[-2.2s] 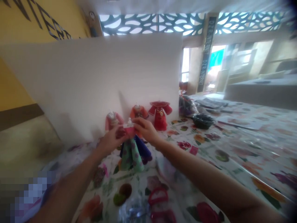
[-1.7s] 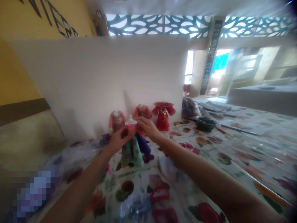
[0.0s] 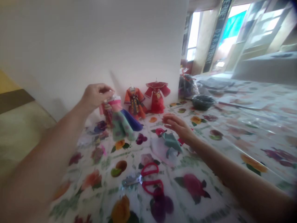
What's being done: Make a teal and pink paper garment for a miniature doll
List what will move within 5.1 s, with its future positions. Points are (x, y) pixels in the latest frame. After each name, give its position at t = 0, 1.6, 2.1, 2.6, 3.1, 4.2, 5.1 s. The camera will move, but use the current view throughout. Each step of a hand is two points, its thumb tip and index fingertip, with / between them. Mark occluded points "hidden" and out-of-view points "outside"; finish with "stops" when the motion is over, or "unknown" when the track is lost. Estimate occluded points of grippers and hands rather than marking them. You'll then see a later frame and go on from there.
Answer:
teal and pink paper garment: (166, 149) (167, 148) (167, 148) (164, 155) (155, 161) (128, 152) (127, 155)
left hand: (115, 93)/(114, 93) (109, 96)/(104, 91) (142, 142)/(143, 138) (150, 153)/(151, 149) (149, 153)/(148, 151) (114, 132)/(114, 131) (114, 132)/(113, 131)
right hand: (167, 120)/(164, 118) (171, 132)/(169, 132) (170, 135)/(171, 136) (165, 140)/(165, 142) (158, 147)/(161, 151) (156, 149)/(152, 147) (152, 154)/(154, 158)

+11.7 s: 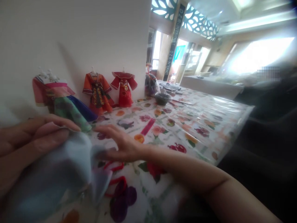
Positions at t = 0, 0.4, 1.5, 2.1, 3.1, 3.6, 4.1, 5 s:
teal and pink paper garment: hidden (58, 166) (64, 168) (65, 168) (44, 151) hidden hidden (70, 171)
red-handled scissors: (114, 177) (114, 177) (114, 177) (114, 177) (114, 177) (105, 179) (133, 127) (150, 123)
pink ribbon strip: (148, 127) (143, 125) (134, 120) (134, 121) (135, 124) stops
right hand: (99, 154)/(94, 131) (145, 134)/(146, 133) (134, 117)/(134, 118) (134, 115)/(135, 116) (121, 133)/(119, 132) (111, 171)/(106, 172) (136, 125)/(131, 120) (103, 166)/(95, 143)

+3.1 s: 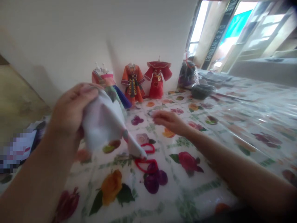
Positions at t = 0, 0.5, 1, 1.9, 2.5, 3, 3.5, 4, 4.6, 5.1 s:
teal and pink paper garment: (108, 123) hidden hidden (128, 139) (150, 145) (144, 162) (141, 162) (141, 165) (141, 163) (131, 164)
red-handled scissors: (144, 158) (140, 157) (166, 118) (184, 117) stops
right hand: (155, 121)/(153, 120) (144, 152)/(140, 152) (169, 117)/(164, 111) (143, 145)/(136, 125) (177, 132)/(171, 132) (160, 140)/(158, 141) (163, 138)/(160, 139) (164, 143)/(164, 145) (161, 139)/(163, 141) (145, 155)/(139, 148)

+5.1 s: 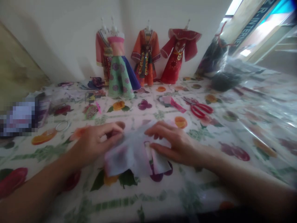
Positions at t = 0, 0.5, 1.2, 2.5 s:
teal and pink paper garment: (137, 151) (139, 158) (136, 160) (162, 132)
left hand: (122, 137)/(122, 138) (117, 158)/(116, 163) (119, 148)/(119, 143) (140, 160)/(127, 155)
right hand: (154, 144)/(147, 136) (157, 141)/(151, 141) (155, 165)/(152, 159) (179, 111)/(175, 104)

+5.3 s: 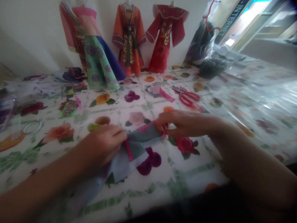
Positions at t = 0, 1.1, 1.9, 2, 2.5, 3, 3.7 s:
teal and pink paper garment: (128, 154) (131, 153) (130, 151) (130, 151) (129, 152) (118, 159) (114, 160)
right hand: (169, 131)/(163, 135) (167, 135)/(166, 134) (167, 133)/(164, 133) (167, 133)/(164, 133) (167, 130)/(168, 130) (146, 141)/(137, 142) (143, 141)/(135, 142)

